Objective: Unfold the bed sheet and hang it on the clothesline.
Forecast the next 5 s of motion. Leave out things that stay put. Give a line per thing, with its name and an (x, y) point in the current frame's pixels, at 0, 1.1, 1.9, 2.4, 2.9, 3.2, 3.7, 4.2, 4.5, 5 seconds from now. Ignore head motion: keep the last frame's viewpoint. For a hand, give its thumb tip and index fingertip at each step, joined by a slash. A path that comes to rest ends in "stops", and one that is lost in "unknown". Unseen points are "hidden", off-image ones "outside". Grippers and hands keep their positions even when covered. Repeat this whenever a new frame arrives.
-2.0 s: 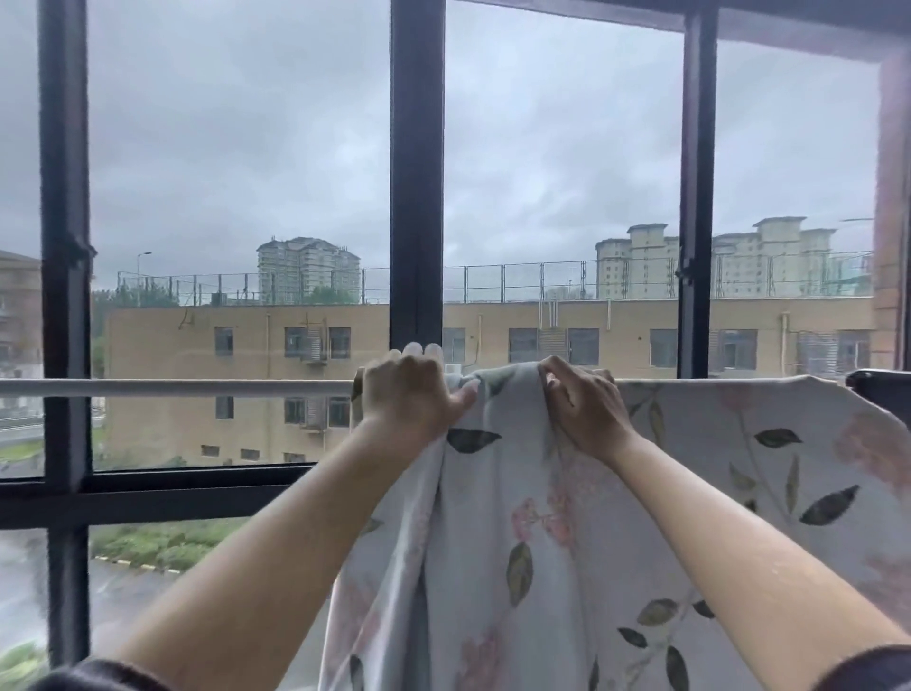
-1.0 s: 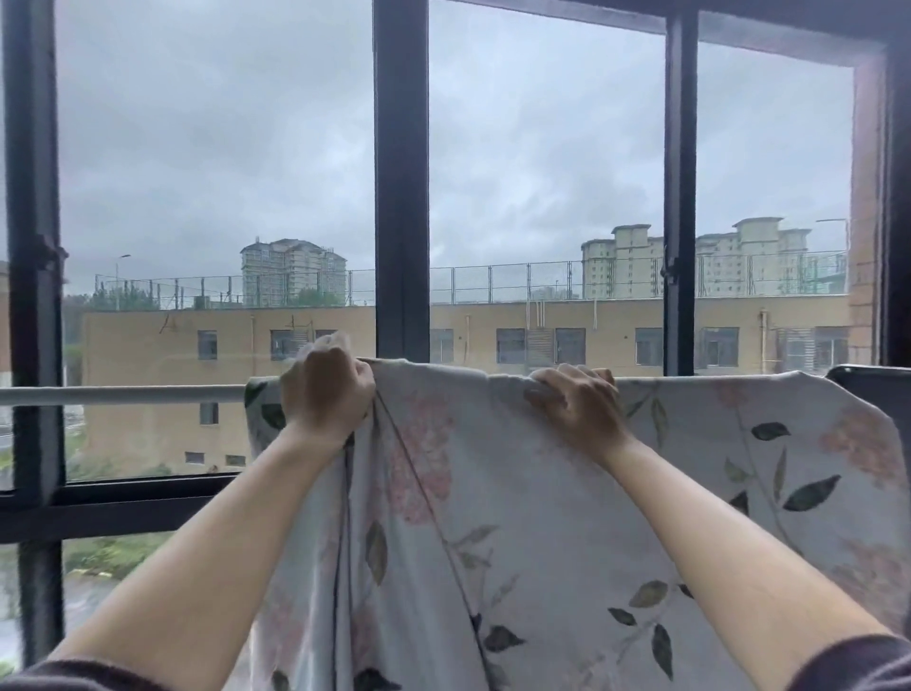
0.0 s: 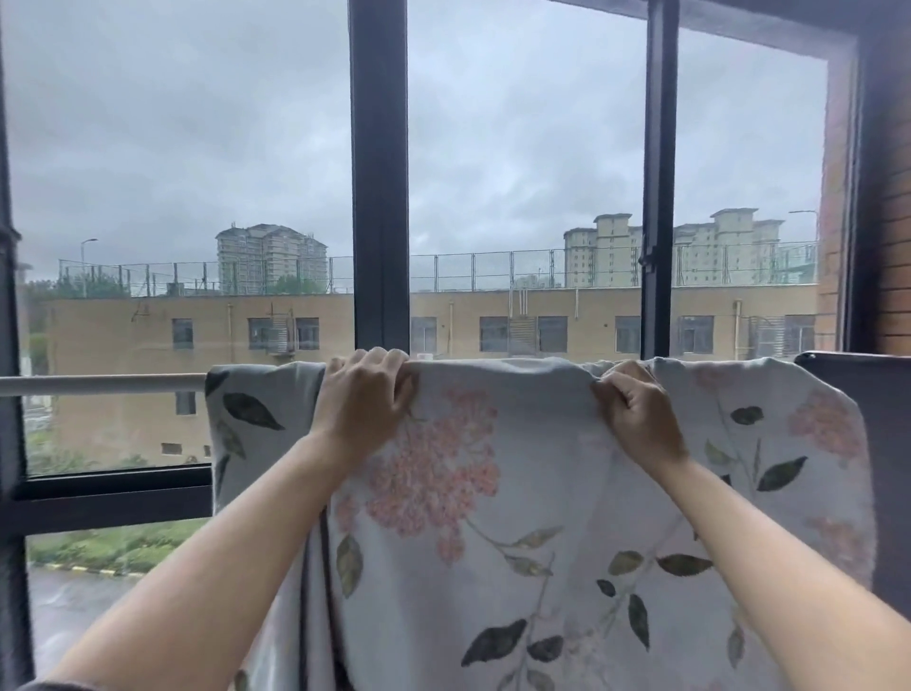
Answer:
white floral bed sheet: (541, 524) (516, 524) (564, 527) (571, 509) (592, 506) (541, 505) (546, 517) (535, 495) (510, 506) (514, 507)
left hand: (411, 368)/(403, 369) (347, 360)/(346, 372) (312, 379)/(276, 374) (367, 401)/(396, 396) (395, 351)/(412, 356) (254, 328)/(264, 348) (306, 361)/(326, 406) (259, 297)/(271, 311) (238, 343)/(249, 367) (253, 358)/(237, 389)
right hand: (588, 381)/(596, 403) (467, 347)/(474, 336) (477, 330)/(479, 349) (510, 325)/(501, 332) (529, 317)/(524, 329) (513, 327)/(512, 340) (446, 349)/(465, 374) (504, 312)/(497, 322) (496, 321)/(485, 349) (425, 352)/(426, 347)

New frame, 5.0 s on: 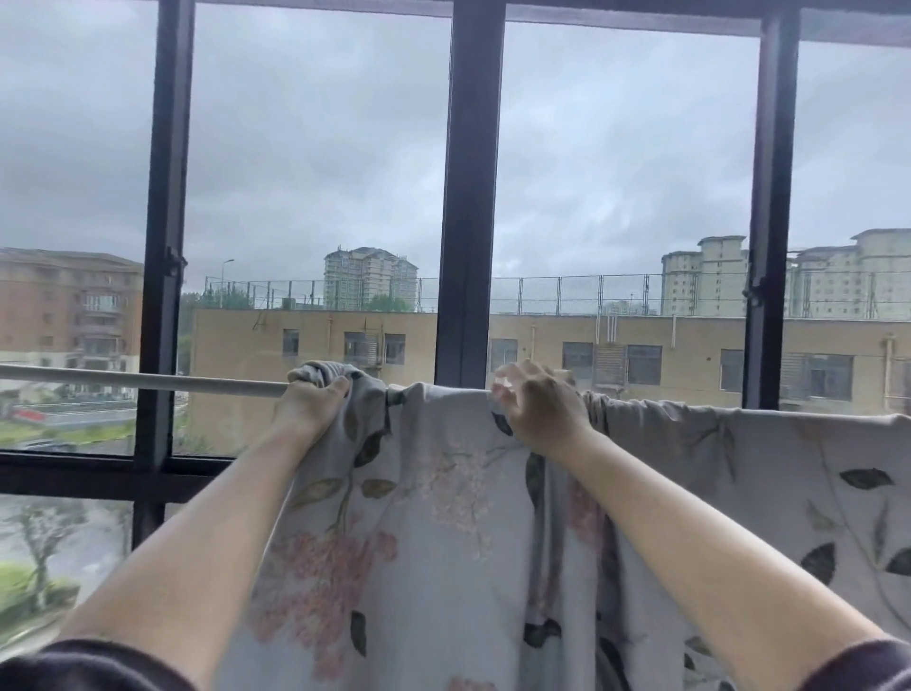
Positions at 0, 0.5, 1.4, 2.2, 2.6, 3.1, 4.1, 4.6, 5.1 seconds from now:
white floral bed sheet: (576, 544) (527, 547) (576, 538) (548, 542) (535, 543) (535, 534) (657, 558) (688, 556) (765, 579)
left hand: (347, 374)/(332, 399) (334, 382)/(337, 393) (502, 399)/(481, 413) (463, 401)/(458, 415) (548, 411)/(541, 412) (475, 395)/(472, 413) (589, 392)/(578, 424) (736, 410)/(711, 425) (827, 415)/(793, 430)
right hand: (496, 379)/(498, 374) (424, 377)/(434, 399) (609, 397)/(622, 422) (603, 397)/(614, 424) (605, 396)/(615, 422) (611, 397)/(615, 420) (783, 407)/(783, 427) (866, 428)/(844, 406) outside

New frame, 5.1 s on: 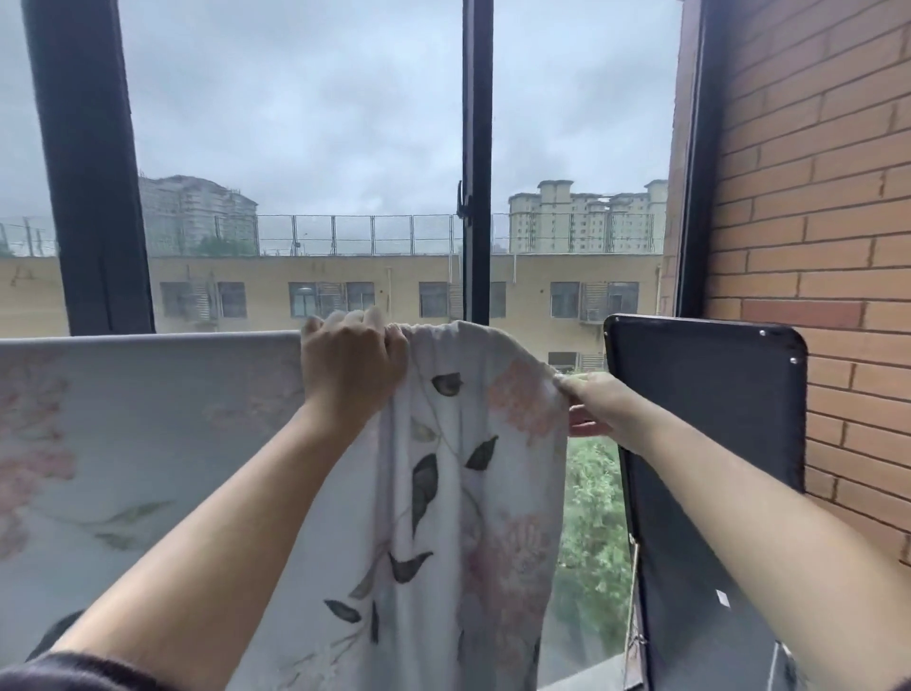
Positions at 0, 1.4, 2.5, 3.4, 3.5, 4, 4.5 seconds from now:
white floral bed sheet: (313, 520) (360, 500) (341, 519) (335, 533) (335, 538) (347, 527) (331, 540)
left hand: (388, 329)/(372, 348) (216, 290)/(205, 304) (336, 308)/(323, 327) (428, 323)/(410, 332) (427, 326)/(408, 337) (423, 328)/(406, 346) (431, 326)/(412, 344)
right hand: (552, 375)/(543, 400) (573, 319)/(568, 321) (542, 300)/(526, 277) (534, 345)/(524, 363) (549, 365)/(535, 380) (498, 448)/(492, 458) (538, 351)/(533, 351)

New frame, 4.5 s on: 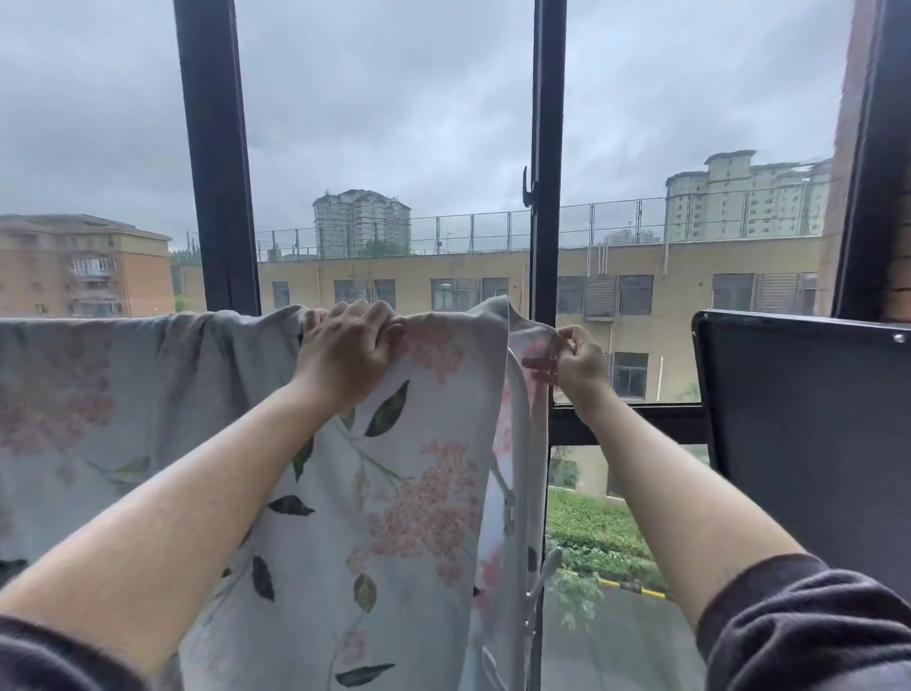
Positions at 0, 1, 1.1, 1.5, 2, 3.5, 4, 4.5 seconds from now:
white floral bed sheet: (292, 506) (253, 542) (259, 544) (284, 535) (304, 521) (356, 485) (377, 513) (316, 544)
left hand: (399, 317)/(385, 334) (391, 322)/(382, 332) (390, 322)/(384, 331) (398, 321)/(389, 331) (403, 321)/(395, 326) (464, 299)/(449, 315) (483, 346)/(473, 309) (491, 502)/(506, 441)

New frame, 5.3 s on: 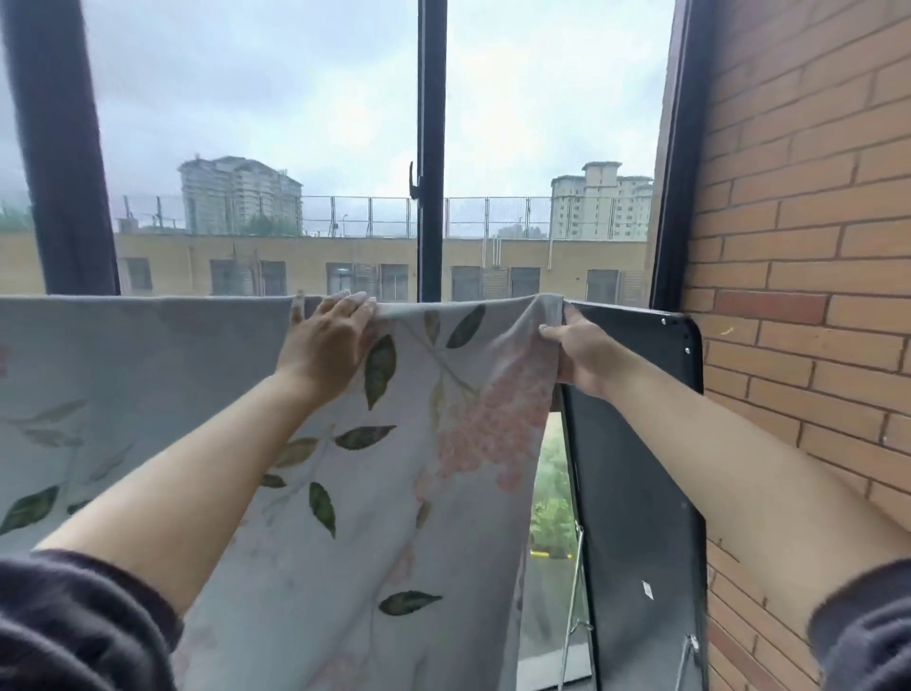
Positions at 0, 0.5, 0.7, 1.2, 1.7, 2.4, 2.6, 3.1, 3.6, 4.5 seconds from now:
white floral bed sheet: (285, 492) (357, 433) (344, 443) (333, 440) (193, 449) (11, 442) (8, 447) (5, 426) outside outside
left hand: (370, 322)/(370, 296) (413, 306)/(389, 321) (413, 299)/(392, 308) (382, 310)/(366, 314) (260, 307)/(258, 308) (3, 314)/(2, 318) (12, 316)/(6, 323) outside outside outside
right hand: (541, 327)/(531, 306) (555, 320)/(553, 324) (549, 339)/(545, 342) (564, 358)/(550, 362) (311, 297)/(314, 308) (287, 289)/(292, 320) (268, 291)/(282, 318) (166, 289)/(184, 319) (45, 283)/(66, 319) outside

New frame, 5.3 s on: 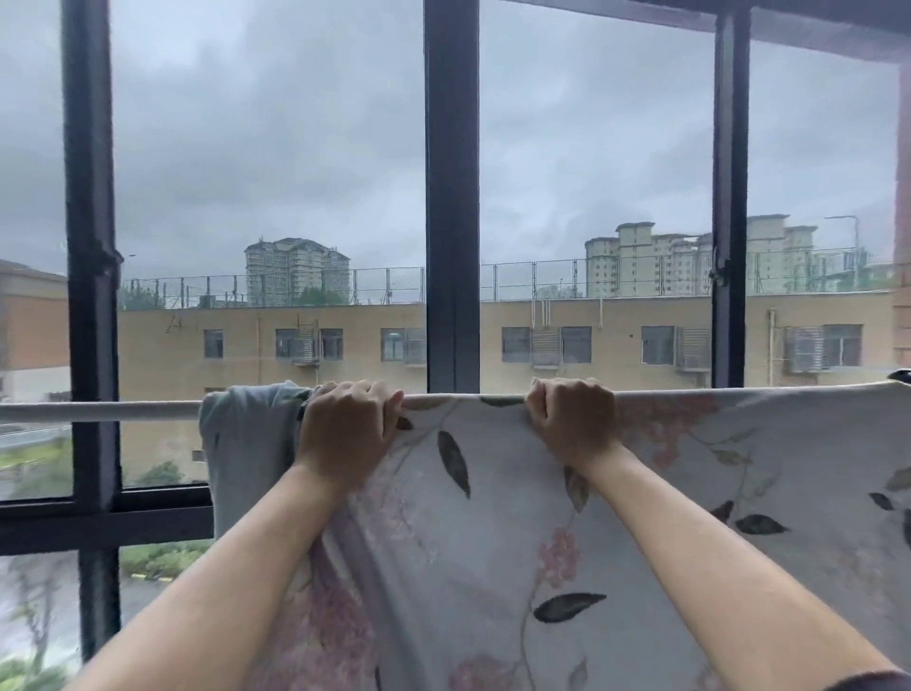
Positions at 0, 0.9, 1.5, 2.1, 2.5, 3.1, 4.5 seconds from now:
white floral bed sheet: (548, 541) (498, 552) (465, 562) (411, 565) (403, 571) (326, 623) (261, 591)
left hand: (394, 385)/(375, 415) (323, 386)/(302, 418) (292, 387)/(281, 409) (290, 384)/(277, 407) (267, 388)/(259, 407) (145, 466)/(105, 441) outside
right hand: (539, 380)/(549, 416) (444, 378)/(465, 419) (402, 392)/(430, 416) (362, 382)/(378, 419) (384, 374)/(406, 412) (224, 434)/(239, 391) (197, 392)/(249, 407)

